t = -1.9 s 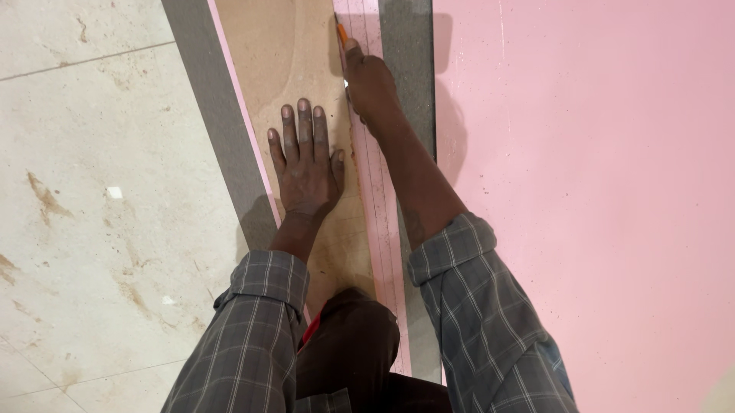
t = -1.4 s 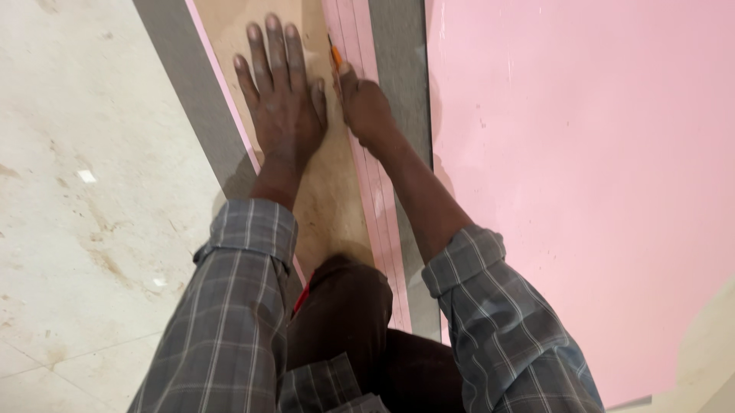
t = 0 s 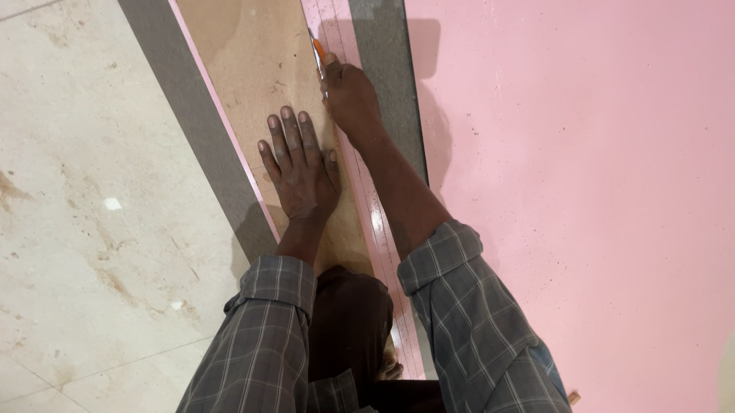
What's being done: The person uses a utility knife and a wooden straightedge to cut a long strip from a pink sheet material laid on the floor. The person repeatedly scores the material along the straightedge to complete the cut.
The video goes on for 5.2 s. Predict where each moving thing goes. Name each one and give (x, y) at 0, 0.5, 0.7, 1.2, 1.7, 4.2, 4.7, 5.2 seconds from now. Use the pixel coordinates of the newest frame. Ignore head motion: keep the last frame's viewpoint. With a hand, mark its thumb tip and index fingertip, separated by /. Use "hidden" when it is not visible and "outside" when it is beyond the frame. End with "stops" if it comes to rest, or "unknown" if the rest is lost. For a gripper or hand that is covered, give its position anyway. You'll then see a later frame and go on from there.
orange utility knife: (319, 49) (326, 70) (342, 128) (368, 244) (340, 102) (371, 241) hidden hidden
long wooden straightedge board: (287, 138) (287, 138) (287, 138) (287, 138) (287, 138) hidden (330, 243) (330, 243)
right hand: (330, 57)/(324, 91) (338, 77)/(334, 102) (352, 134)/(354, 153) (375, 252)/(376, 263) (349, 113)/(344, 138) (354, 265)/(382, 259) unknown

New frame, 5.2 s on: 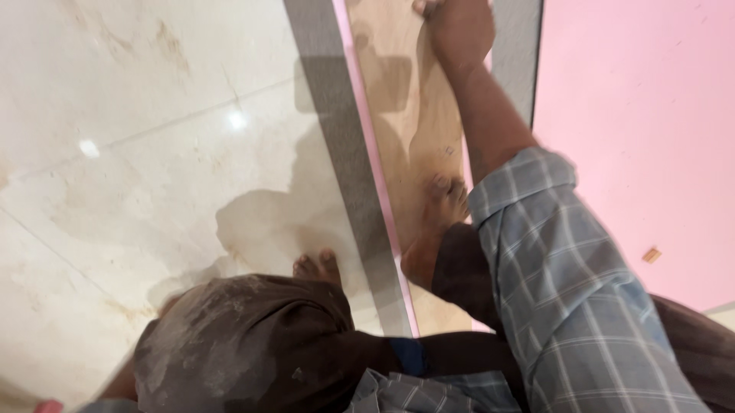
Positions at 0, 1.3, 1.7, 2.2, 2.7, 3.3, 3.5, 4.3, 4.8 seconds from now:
orange utility knife: hidden outside outside outside outside outside outside (464, 82) outside
left hand: (269, 232)/(265, 225) outside outside outside outside outside outside outside outside

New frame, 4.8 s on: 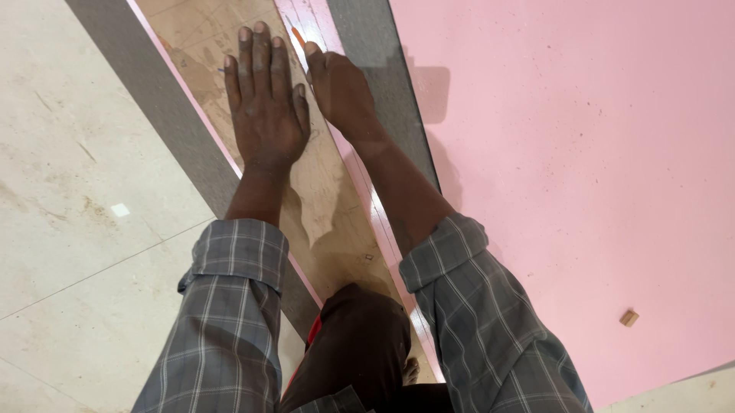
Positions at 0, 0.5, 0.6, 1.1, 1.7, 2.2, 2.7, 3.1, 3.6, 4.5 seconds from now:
orange utility knife: (300, 39) (289, 11) (288, 13) (318, 89) (373, 223) (386, 217) (362, 187) (353, 170) (360, 175) (403, 288)
left hand: (297, 82)/(275, 39) (297, 84)/(276, 40) (297, 84)/(276, 42) (301, 86)/(279, 50) (297, 88)/(283, 52) (354, 215)/(332, 185) (350, 213)/(328, 182) (353, 216)/(330, 185) (350, 212)/(329, 184) (360, 237)/(334, 214)
right hand: (312, 46)/(315, 83) (297, 12)/(306, 46) (300, 14)/(307, 49) (330, 99)/(336, 132) (382, 235)/(382, 243) (390, 233)/(397, 223) (372, 205)/(378, 201) (365, 186)/(365, 190) (369, 197)/(376, 186) (412, 306)/(414, 297)

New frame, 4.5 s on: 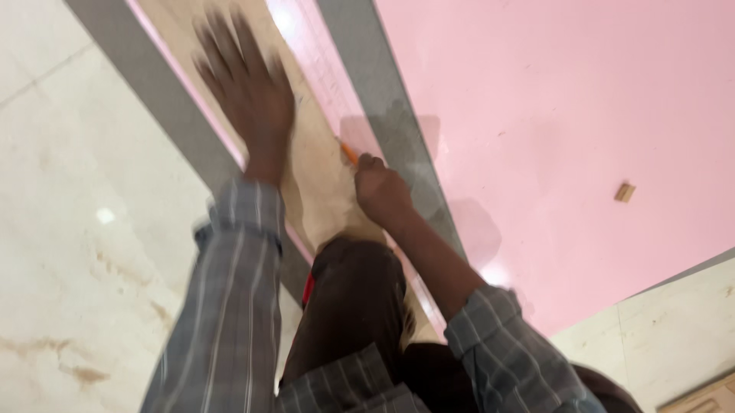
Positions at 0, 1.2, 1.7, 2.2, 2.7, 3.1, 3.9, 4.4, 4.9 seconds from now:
orange utility knife: (349, 153) (303, 51) (317, 79) (362, 177) (358, 156) (291, 36) (332, 123) (366, 192) (387, 189)
left hand: (276, 60)/(236, 25) (305, 106)/(270, 70) (301, 103)/(272, 71) (300, 99)/(269, 70) (300, 100)/(271, 66) (299, 102)/(270, 67) (301, 102)/(271, 68) (299, 102)/(270, 70) (365, 209)/(341, 181)
right hand: (362, 173)/(365, 165) (311, 79)/(289, 31) (315, 104)/(306, 66) (368, 197)/(356, 162) (366, 175)/(367, 151) (306, 63)/(294, 36) (349, 156)/(337, 121) (382, 219)/(372, 191) (394, 210)/(390, 184)

